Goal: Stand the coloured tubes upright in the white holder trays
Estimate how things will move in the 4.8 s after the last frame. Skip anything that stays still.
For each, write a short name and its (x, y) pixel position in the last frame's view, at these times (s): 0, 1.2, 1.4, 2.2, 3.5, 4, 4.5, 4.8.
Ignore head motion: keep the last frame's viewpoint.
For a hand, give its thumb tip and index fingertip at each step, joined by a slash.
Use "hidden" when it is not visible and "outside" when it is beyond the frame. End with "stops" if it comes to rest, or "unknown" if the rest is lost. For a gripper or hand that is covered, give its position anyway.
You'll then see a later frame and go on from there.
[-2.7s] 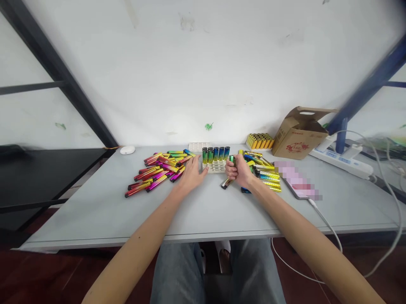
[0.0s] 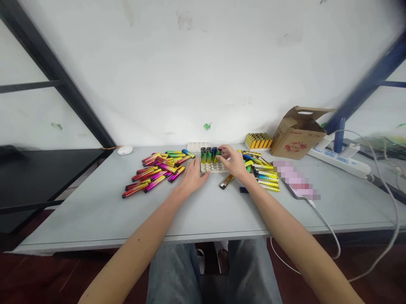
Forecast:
left hand: (208, 171)/(202, 156) (208, 172)/(203, 158) (207, 172)/(202, 158) (206, 172)/(204, 171) unknown
right hand: (218, 156)/(217, 149) (224, 152)/(219, 146) (233, 149)/(230, 148) (240, 169)/(234, 165) (246, 143)/(239, 151) (239, 170)/(235, 165) (234, 164)/(240, 167) (231, 165)/(238, 167)

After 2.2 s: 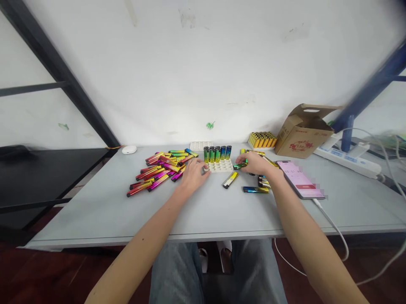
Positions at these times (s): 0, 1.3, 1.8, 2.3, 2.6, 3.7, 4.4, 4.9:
right hand: (244, 169)/(237, 164) (249, 142)/(242, 151) (243, 170)/(238, 164) (237, 164)/(243, 167) (234, 164)/(242, 166) (245, 159)/(238, 153) (244, 162)/(233, 157) (235, 161)/(233, 158)

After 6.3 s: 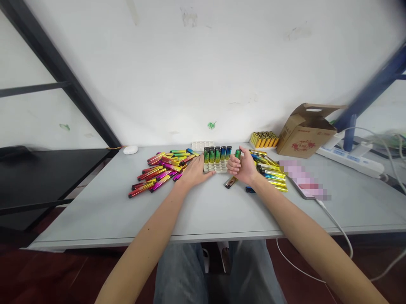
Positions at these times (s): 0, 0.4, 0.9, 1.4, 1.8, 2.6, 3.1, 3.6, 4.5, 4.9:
green and gold lighter tube: (237, 158) (236, 159) (233, 160) (232, 161) (231, 162) (234, 154) (228, 153) (224, 155) stops
right hand: (237, 146)/(241, 161) (234, 150)/(239, 161) (231, 153)/(236, 162) (230, 153)/(235, 163) (237, 147)/(228, 158) (232, 147)/(225, 151) (227, 156)/(226, 151) (227, 157)/(226, 154) (232, 156)/(226, 148) (244, 150)/(240, 152)

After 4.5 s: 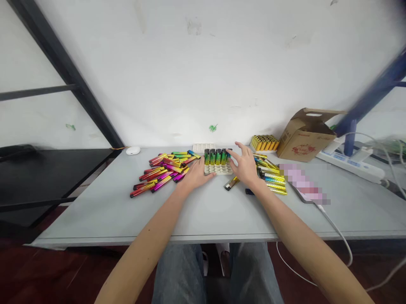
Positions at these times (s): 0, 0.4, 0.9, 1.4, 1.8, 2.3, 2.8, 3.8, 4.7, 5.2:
green and gold lighter tube: (240, 172) (240, 172) (241, 173) (242, 155) (245, 155) (244, 157) (245, 157) (245, 156) (243, 158) (240, 159)
right hand: (232, 158)/(227, 150) (244, 153)/(241, 154) (238, 172)/(242, 174) (240, 157)/(240, 155) (239, 152)/(239, 155) (245, 146)/(242, 158) (244, 148)/(244, 159) (244, 148)/(244, 159) (241, 151)/(242, 161) (248, 146)/(236, 151)

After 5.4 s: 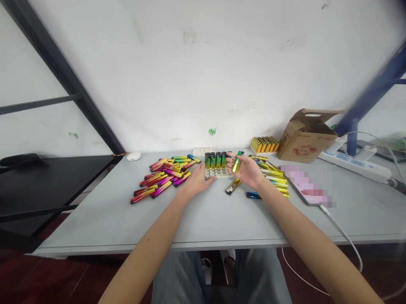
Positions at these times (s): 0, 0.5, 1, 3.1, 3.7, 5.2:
green and gold lighter tube: (237, 163) (242, 160) (234, 160) (230, 157) stops
silver and gold lighter tube: (233, 187) (233, 187) (233, 187) (233, 187) (234, 185) (236, 164)
left hand: (214, 177)/(212, 163) (215, 177)/(211, 163) (214, 177)/(211, 163) (215, 177)/(206, 158) (214, 176)/(207, 160) (213, 175)/(211, 161)
right hand: (236, 157)/(230, 154) (239, 149)/(233, 152) (233, 158)/(239, 157) (236, 167)/(231, 163) (237, 186)/(229, 182) (236, 155)/(230, 162)

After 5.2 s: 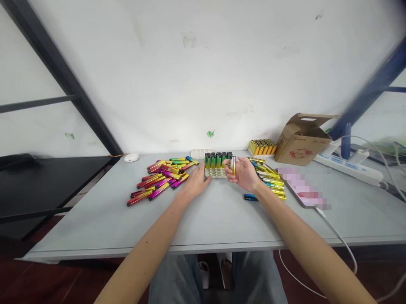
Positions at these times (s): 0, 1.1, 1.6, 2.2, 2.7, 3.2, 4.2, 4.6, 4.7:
silver and gold lighter tube: (234, 166) (237, 166) (238, 166) (234, 167) (233, 167) (233, 168) (228, 167) (218, 166) (218, 166)
right hand: (234, 157)/(227, 164) (237, 157)/(238, 168) (236, 157)/(239, 168) (231, 161)/(234, 170) (231, 162)/(233, 171) (231, 162)/(233, 171) (227, 160)/(225, 165) (222, 166)/(219, 164) (221, 166)/(219, 163)

